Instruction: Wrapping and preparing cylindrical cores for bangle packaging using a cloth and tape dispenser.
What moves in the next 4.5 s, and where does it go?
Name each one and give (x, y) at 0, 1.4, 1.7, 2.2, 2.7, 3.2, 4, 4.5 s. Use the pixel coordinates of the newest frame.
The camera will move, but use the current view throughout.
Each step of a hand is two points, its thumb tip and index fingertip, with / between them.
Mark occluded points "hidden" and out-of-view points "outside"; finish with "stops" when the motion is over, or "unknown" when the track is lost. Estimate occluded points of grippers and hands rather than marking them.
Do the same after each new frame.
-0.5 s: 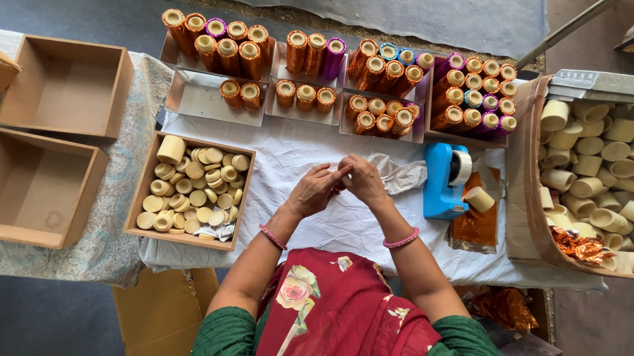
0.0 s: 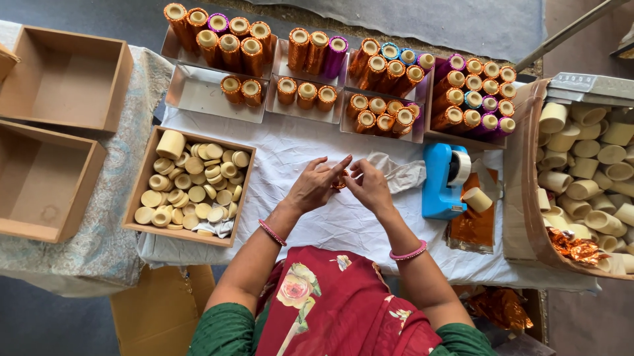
left hand: (340, 189)/(349, 155) (235, 181)/(221, 168) (243, 178)/(233, 169) (339, 178)/(326, 152) (333, 178)/(328, 158) (337, 183)/(324, 154) (341, 191)/(336, 159) (345, 190)/(336, 157)
right hand: (345, 176)/(353, 170) (383, 191)/(383, 187) (371, 191)/(372, 186) (338, 194)/(343, 175) (340, 188)/(339, 174) (337, 190)/(335, 173) (344, 182)/(344, 177) (346, 178)/(344, 176)

